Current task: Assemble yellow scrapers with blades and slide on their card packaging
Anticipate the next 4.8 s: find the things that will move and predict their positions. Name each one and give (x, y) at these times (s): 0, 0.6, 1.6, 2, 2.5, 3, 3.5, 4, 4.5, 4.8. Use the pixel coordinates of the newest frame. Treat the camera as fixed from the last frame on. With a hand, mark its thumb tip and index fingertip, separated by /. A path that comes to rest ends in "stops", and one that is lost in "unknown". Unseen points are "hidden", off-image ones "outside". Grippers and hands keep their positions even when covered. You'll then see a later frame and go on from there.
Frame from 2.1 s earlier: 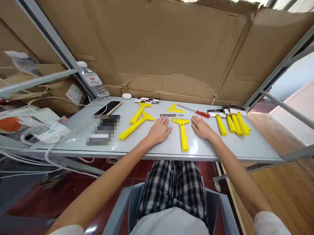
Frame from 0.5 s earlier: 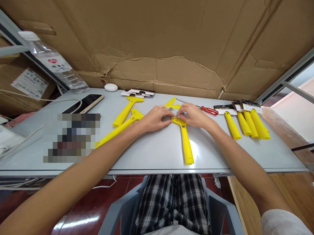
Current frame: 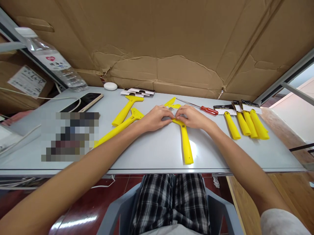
yellow plastic scraper: (185, 138) (185, 138) (185, 138) (185, 138) (185, 138) (187, 141) (178, 146) (182, 131) (183, 131) (182, 126)
left hand: (172, 120)/(175, 121) (172, 120)/(175, 121) (159, 109)/(162, 110) (162, 114)/(164, 112) (163, 122)/(166, 118) (188, 133)/(184, 127) (180, 137)/(181, 134) (180, 136)/(180, 122) (179, 135)/(182, 125) (174, 132)/(182, 120)
right hand: (178, 117)/(175, 120) (185, 116)/(175, 119) (201, 123)/(193, 117) (200, 124)/(194, 118) (200, 124)/(194, 119) (200, 124)/(194, 119) (200, 124)/(192, 120) stops

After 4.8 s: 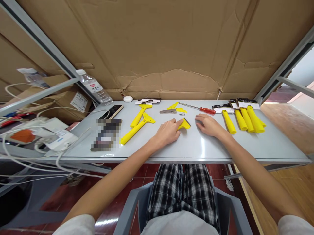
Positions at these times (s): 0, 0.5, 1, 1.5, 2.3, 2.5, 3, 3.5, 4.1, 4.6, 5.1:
yellow plastic scraper: (183, 125) (170, 121) (169, 122) (168, 121) (168, 124) (168, 123) (169, 124) (165, 121) stops
red-handled screwdriver: (200, 109) (200, 109) (200, 109) (200, 109) (200, 109) (200, 109) (200, 109) (201, 109) (207, 93) (206, 101) (205, 103)
small metal screw: hidden hidden hidden (189, 106) (183, 112) (182, 114) (181, 112) (176, 107) hidden hidden hidden
left hand: (176, 130)/(183, 120) (177, 117)/(178, 114) (176, 121)/(173, 117) (175, 121)/(173, 117) (177, 123)/(176, 119) (178, 124)/(176, 119) (178, 123)/(175, 119) (174, 118)/(171, 114) stops
right hand: (197, 123)/(193, 121) (187, 113)/(186, 114) (187, 113)/(186, 115) (189, 105)/(189, 107) (183, 112)/(184, 115) (183, 113)/(184, 116) (188, 109)/(188, 111) (202, 112)/(204, 107) (207, 93)/(213, 92) (206, 101)/(212, 101) (204, 102)/(211, 102)

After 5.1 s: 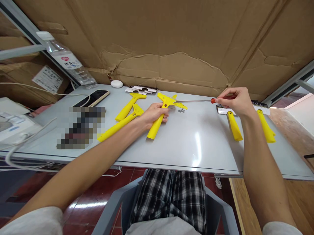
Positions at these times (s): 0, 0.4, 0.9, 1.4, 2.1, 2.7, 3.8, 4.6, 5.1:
red-handled screwdriver: (213, 101) (214, 100) (212, 101) (211, 100) (213, 100) (210, 99) (214, 99) (209, 101) (196, 90)
right hand: (212, 100)/(220, 101) (214, 100)/(220, 100) (211, 101)/(219, 101) (212, 101)/(221, 101) (213, 100)/(222, 101) (211, 100)/(219, 101) (215, 100)/(223, 101) (211, 103)/(220, 102) (216, 95)/(214, 78)

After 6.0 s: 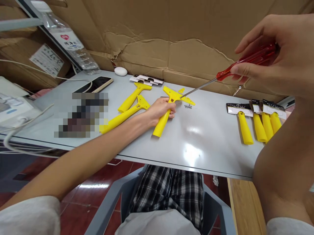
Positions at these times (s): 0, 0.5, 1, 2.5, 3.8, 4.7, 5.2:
right hand: (230, 74)/(237, 57) (231, 76)/(236, 67) (230, 74)/(232, 68) (229, 77)/(233, 74) (233, 80)/(234, 61) (236, 75)/(233, 63) (225, 79)/(235, 64)

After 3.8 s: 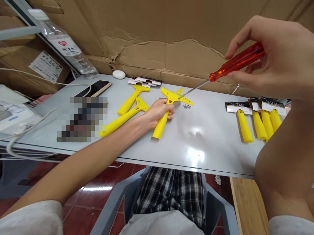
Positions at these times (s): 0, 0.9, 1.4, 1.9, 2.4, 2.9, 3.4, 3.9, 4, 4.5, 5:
right hand: (230, 79)/(230, 60) (232, 74)/(228, 63) (222, 78)/(231, 64) (224, 74)/(230, 67) (227, 79)/(229, 64) (228, 81)/(230, 61) (226, 77)/(229, 63) (224, 72)/(233, 68) (225, 80)/(230, 64) (220, 72)/(223, 73) (218, 73)/(221, 73)

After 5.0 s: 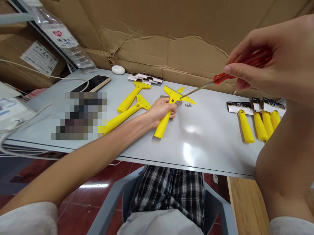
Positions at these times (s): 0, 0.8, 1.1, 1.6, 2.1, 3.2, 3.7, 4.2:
yellow plastic scraper: (167, 114) (168, 112) (166, 112) (166, 113) (165, 110) (166, 125) (182, 128) (185, 127)
red-handled screwdriver: (218, 79) (219, 81) (216, 82) (217, 81) (236, 80) (216, 103) (215, 103) (213, 104)
left hand: (180, 110)/(174, 105) (183, 106)/(173, 104) (178, 109)/(174, 103) (177, 111)/(173, 105) (178, 110)/(174, 103) (179, 120)/(183, 116) (190, 122)/(190, 120) (187, 122)/(190, 119)
right hand: (226, 71)/(228, 72) (224, 75)/(229, 74) (226, 84)/(231, 76) (221, 84)/(228, 79) (237, 82)/(247, 80) (218, 108)/(216, 105) (218, 110)/(215, 106) (217, 110)/(213, 105)

